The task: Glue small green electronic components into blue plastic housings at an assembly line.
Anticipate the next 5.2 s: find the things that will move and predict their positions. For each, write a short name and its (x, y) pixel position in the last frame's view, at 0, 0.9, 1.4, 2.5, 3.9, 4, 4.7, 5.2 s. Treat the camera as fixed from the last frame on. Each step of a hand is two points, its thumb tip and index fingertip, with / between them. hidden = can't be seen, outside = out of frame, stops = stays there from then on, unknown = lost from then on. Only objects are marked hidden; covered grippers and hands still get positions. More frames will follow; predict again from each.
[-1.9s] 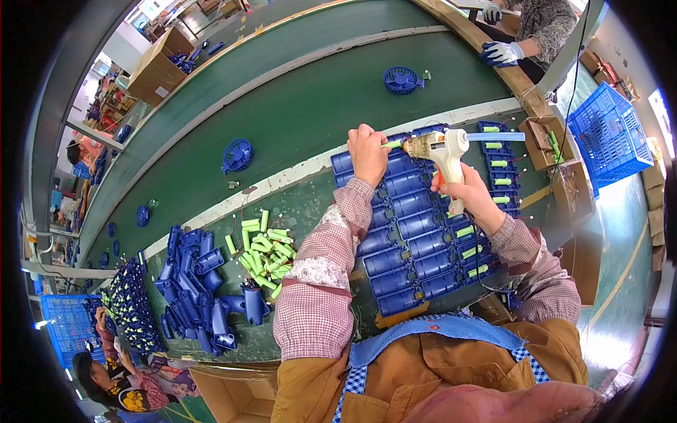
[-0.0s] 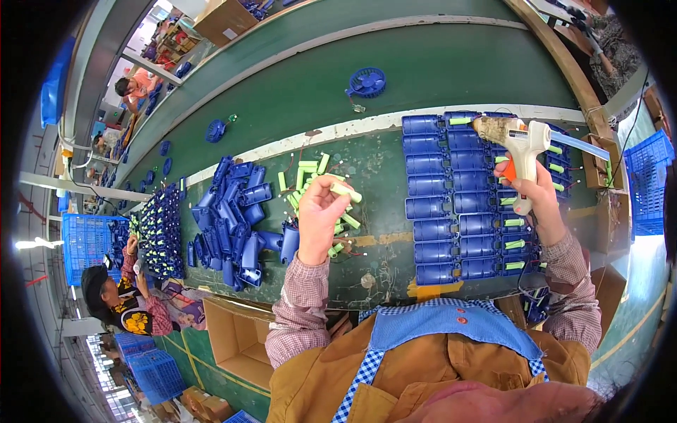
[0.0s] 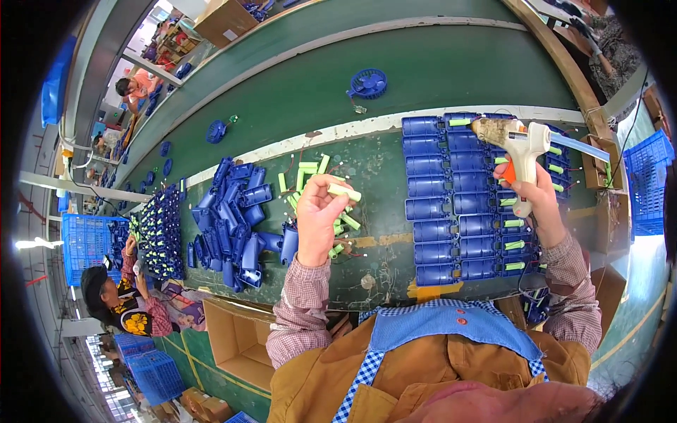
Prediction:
white hot glue gun: (521, 146) (520, 163) (508, 157) (514, 161) (527, 174) (529, 175) (560, 235) (521, 239)
green battery with wires: (345, 192) (453, 218) (441, 202) (460, 143) stops
green battery with wires: (282, 182) (282, 182) (282, 182) (282, 182) hidden hidden (267, 184) (377, 204)
left hand: (349, 197)/(343, 185) (454, 226)/(461, 208) (438, 203)/(426, 206) (457, 147)/(455, 141) (283, 175)/(282, 166) (280, 179)/(277, 168) (265, 184)/(267, 178) (375, 215)/(376, 208)
right hand: (517, 186)/(506, 159) (519, 208)/(497, 174) (502, 193)/(495, 172) (504, 197)/(501, 181) (522, 212)/(513, 184) (517, 213)/(511, 192) (554, 272)/(542, 242) (519, 281)/(506, 249)

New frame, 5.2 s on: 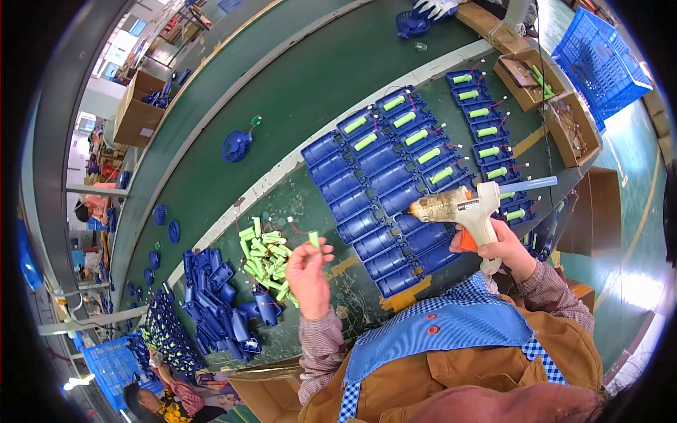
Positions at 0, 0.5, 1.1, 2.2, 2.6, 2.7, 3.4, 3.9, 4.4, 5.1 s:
white hot glue gun: (469, 209) (466, 215) (466, 211) (469, 199) (439, 162) (431, 161) (435, 155) (436, 153) (446, 156) (457, 155)
green battery with wires: (314, 241) (333, 244) (327, 242) (330, 233) (337, 190) (339, 180) (372, 155) (382, 157) (373, 160) (373, 160)
left hand: (317, 252)/(314, 246) (335, 248)/(326, 255) (327, 246)/(328, 256) (331, 238)/(329, 230) (338, 196)/(334, 190) (341, 186)/(336, 180) (373, 162)/(366, 157) (381, 164)/(375, 158) (367, 170)/(359, 158) (252, 228)/(251, 221)
right hand: (483, 254)/(458, 225) (479, 257)/(457, 231) (476, 254)/(455, 227) (479, 245)/(456, 216) (447, 210)/(431, 184) (439, 207)/(424, 183) (439, 196)/(431, 180) (439, 196)/(433, 180) (450, 201)/(434, 177) (464, 200)/(448, 173)

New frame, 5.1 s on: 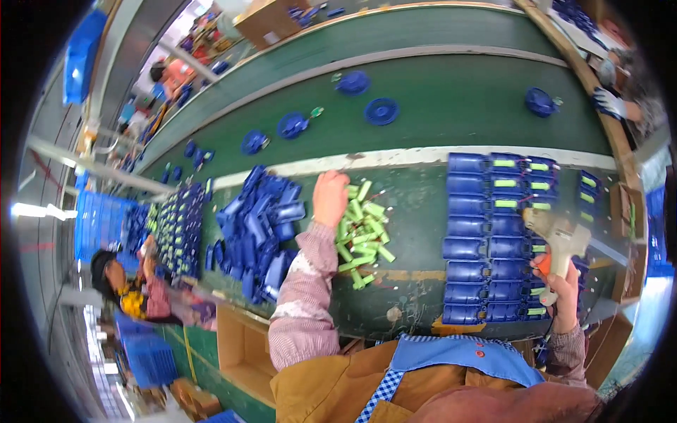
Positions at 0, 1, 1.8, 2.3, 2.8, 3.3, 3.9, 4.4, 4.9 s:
white hot glue gun: (563, 239) (556, 257) (543, 249) (547, 262) (547, 258) (555, 260) (555, 259) (561, 267) (549, 263)
green battery with wires: hidden (386, 232) (471, 227) (498, 223) stops
green battery with wires: (364, 190) (364, 190) (364, 190) (364, 190) (364, 190) (364, 190) (351, 178) (430, 235) (498, 290)
left hand: (343, 190)/(346, 183) (374, 217)/(382, 220) (472, 228)/(471, 222) (495, 228)/(496, 218) (494, 228)/(497, 216) (391, 213)/(391, 203) (349, 181)/(346, 173) (426, 232)/(428, 217) (500, 285)/(494, 280)
right hand: (551, 277)/(546, 249) (539, 294)/(537, 269) (528, 286)/(528, 270) (531, 299)/(532, 277) (529, 293)/(532, 281) (542, 296)/(539, 267) (542, 296)/(538, 267) (546, 307)/(541, 272) (542, 305)/(526, 270)

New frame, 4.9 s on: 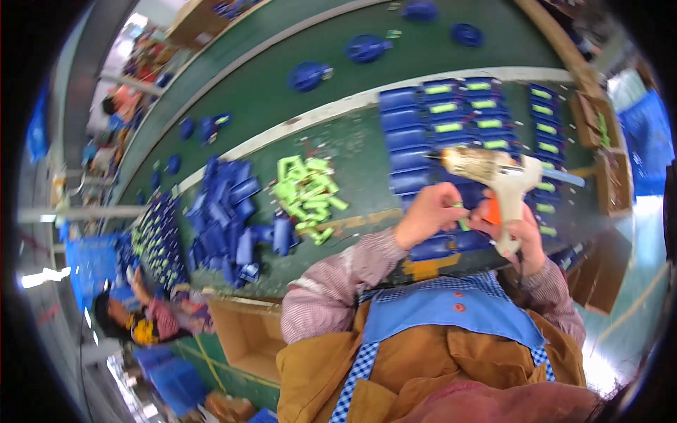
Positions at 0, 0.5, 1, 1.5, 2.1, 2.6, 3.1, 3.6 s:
white hot glue gun: (508, 178) (527, 180) (517, 197) (510, 192) (514, 193) (520, 201) stops
green battery with wires: (461, 217) (474, 253) (426, 186) (441, 169) (457, 169) stops
left hand: (463, 212)/(456, 208) (470, 254)/(468, 247) (424, 194)/(423, 186) (438, 176)/(432, 168) (450, 176)/(448, 167) (427, 171)/(425, 157) (299, 152)/(298, 151) (324, 142)/(320, 134)
right hand: (511, 224)/(485, 190) (528, 223)/(504, 188) (510, 240)/(502, 210) (500, 234)/(496, 213) (501, 234)/(499, 211) (509, 240)/(503, 213) (513, 238)/(504, 206) (513, 236)/(505, 204)

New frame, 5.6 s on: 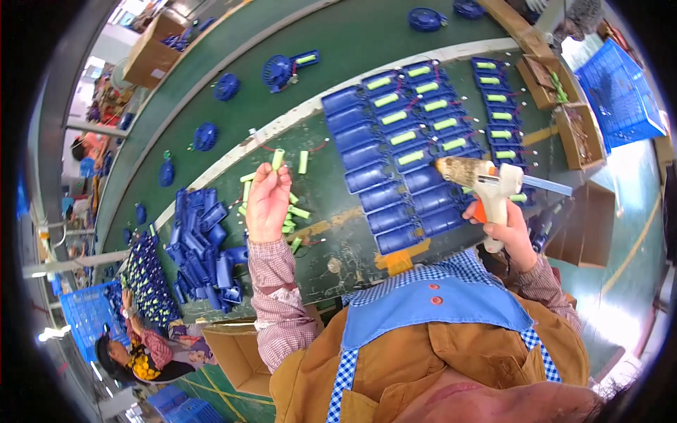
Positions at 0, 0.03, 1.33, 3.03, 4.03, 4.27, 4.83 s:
white hot glue gun: (491, 184) (494, 189) (490, 202) (480, 221) (493, 223) (493, 230) (500, 222)
green battery with wires: (277, 161) (284, 161) (427, 181) stops
green battery with wires: (304, 162) (304, 162) (304, 162) (390, 193) (434, 201) stops
left hand: (273, 176)/(268, 167) (277, 178)/(272, 170) (421, 187)/(419, 180) (385, 200)/(383, 192) (425, 208)/(425, 199) (423, 211)/(420, 197) (302, 244)/(296, 235)
right hand: (490, 232)/(478, 201) (489, 234)/(477, 203) (482, 241)/(478, 222) (478, 264)/(473, 245) (486, 265)/(484, 252) (485, 268)/(484, 253) (495, 263)/(486, 233)

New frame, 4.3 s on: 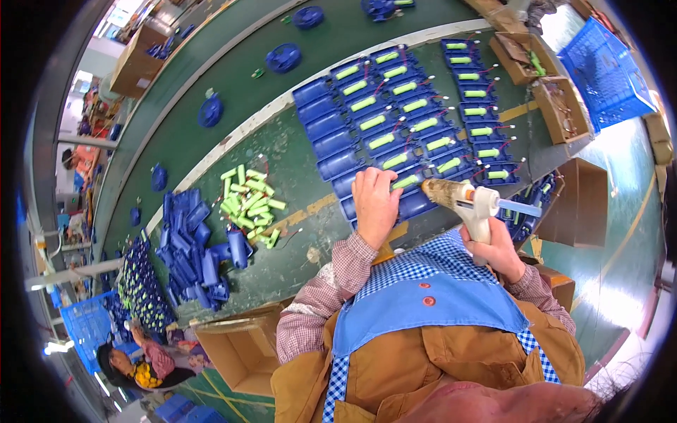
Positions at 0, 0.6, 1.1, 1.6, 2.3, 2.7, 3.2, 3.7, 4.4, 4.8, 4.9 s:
white hot glue gun: (473, 206) (478, 196) (481, 208) (467, 220) (485, 226) (479, 221) (491, 221) (487, 201) (478, 174) (468, 168) (469, 169)
green battery with wires: (273, 238) (278, 234) (271, 234) (322, 204) (419, 201) stops
green battery with wires: hidden hidden hidden hidden hidden hidden hidden hidden (271, 156) (249, 158) (245, 159)
left hand: (398, 192)/(394, 178) (283, 235)/(276, 226) (268, 232)/(256, 225) (320, 216)/(318, 206) (417, 207)/(413, 198) (417, 208)/(415, 200) (396, 199)/(392, 190) (254, 178)/(254, 173) (268, 164)/(264, 154) (252, 165)/(247, 157) (248, 166)/(244, 155)
right hand: (467, 246)/(466, 231) (476, 239)/(465, 209) (478, 250)/(465, 226) (471, 261)/(462, 245) (480, 266)/(475, 248) (475, 261)/(473, 246) (484, 263)/(476, 247) (488, 249)/(471, 222) (480, 218)/(463, 190) (476, 213)/(457, 183) (477, 213)/(458, 183)

